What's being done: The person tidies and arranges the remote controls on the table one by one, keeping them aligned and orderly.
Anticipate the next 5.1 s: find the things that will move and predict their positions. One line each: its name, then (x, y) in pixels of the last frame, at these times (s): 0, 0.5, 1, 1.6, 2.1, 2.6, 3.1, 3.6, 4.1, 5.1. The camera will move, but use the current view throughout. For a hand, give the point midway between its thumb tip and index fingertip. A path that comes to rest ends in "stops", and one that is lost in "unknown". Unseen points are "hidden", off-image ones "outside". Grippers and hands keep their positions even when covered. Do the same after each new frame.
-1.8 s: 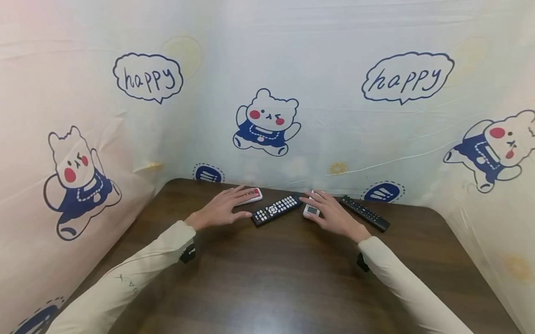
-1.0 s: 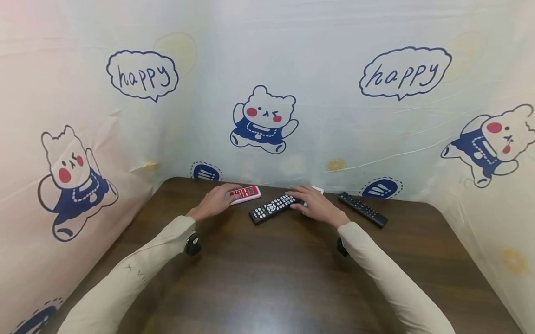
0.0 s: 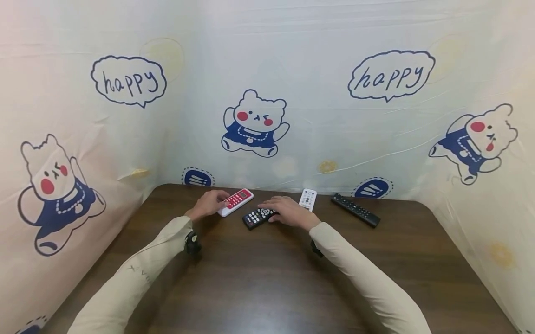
black remote with white buttons: (265, 214) (265, 216) (265, 216) (261, 215) (263, 209) (267, 211) (273, 213) (278, 216) (279, 223) (272, 233)
right hand: (255, 213) (254, 212) (253, 214) (248, 212) (249, 201) (254, 196) (266, 194) (274, 197) (276, 203) (270, 212)

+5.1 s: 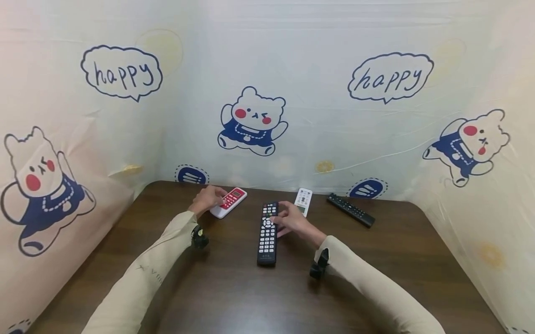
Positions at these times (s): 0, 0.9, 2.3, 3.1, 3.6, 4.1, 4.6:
right hand: (266, 211) (267, 215) (267, 213) (281, 192) (290, 188) (292, 193) (297, 196)

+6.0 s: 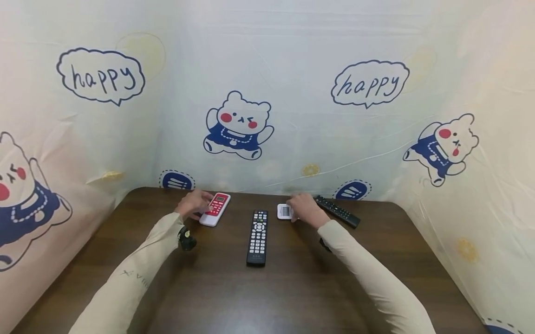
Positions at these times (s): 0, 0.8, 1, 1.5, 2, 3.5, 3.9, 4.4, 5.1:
white remote with display: (292, 212) (295, 215) (295, 215) (298, 216) (295, 216) (291, 214) (287, 221) (283, 227) (282, 232)
right hand: (284, 214) (282, 210) (282, 210) (286, 210) (286, 208) (286, 203) (283, 210) (279, 215) (276, 222)

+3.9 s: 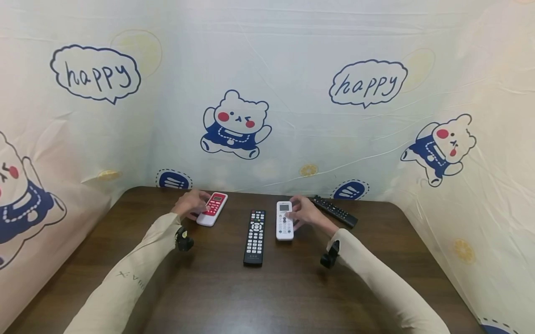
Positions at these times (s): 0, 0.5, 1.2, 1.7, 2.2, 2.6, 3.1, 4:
white remote with display: (284, 221) (281, 227) (279, 232) stops
right hand: (281, 210) (276, 215) (273, 222) (273, 222) (273, 222) (274, 222) (273, 221) (276, 217)

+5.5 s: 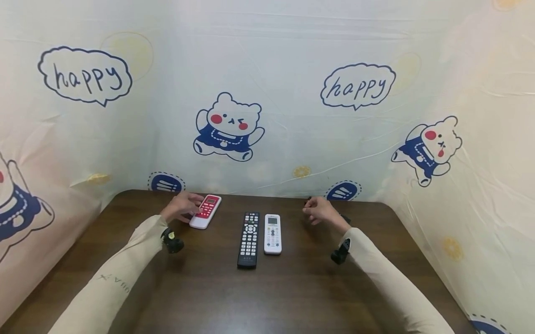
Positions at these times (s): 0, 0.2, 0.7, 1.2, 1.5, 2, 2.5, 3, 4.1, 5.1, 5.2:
right hand: (297, 211) (299, 212) (303, 211) (304, 208) (305, 207) (309, 202) (311, 201) (312, 201) (313, 202) (315, 207) (315, 207)

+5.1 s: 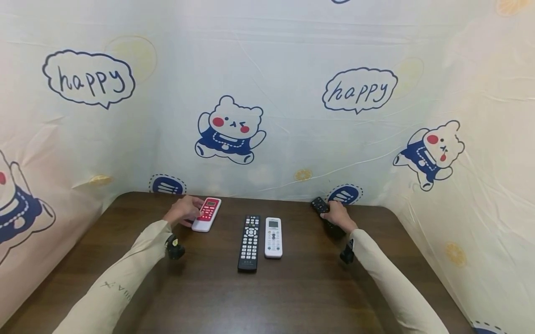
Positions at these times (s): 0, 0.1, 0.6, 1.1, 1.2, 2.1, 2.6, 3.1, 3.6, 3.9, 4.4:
black remote with dark buttons: (327, 216) (326, 215) (325, 218) (323, 220) (322, 220) (321, 220) (321, 221) (322, 223) (320, 224) (316, 224) (311, 225)
right hand: (317, 210) (317, 210) (316, 211) (316, 212) (316, 213) (315, 212) (316, 214) (316, 215) (314, 216) (311, 215) (307, 216)

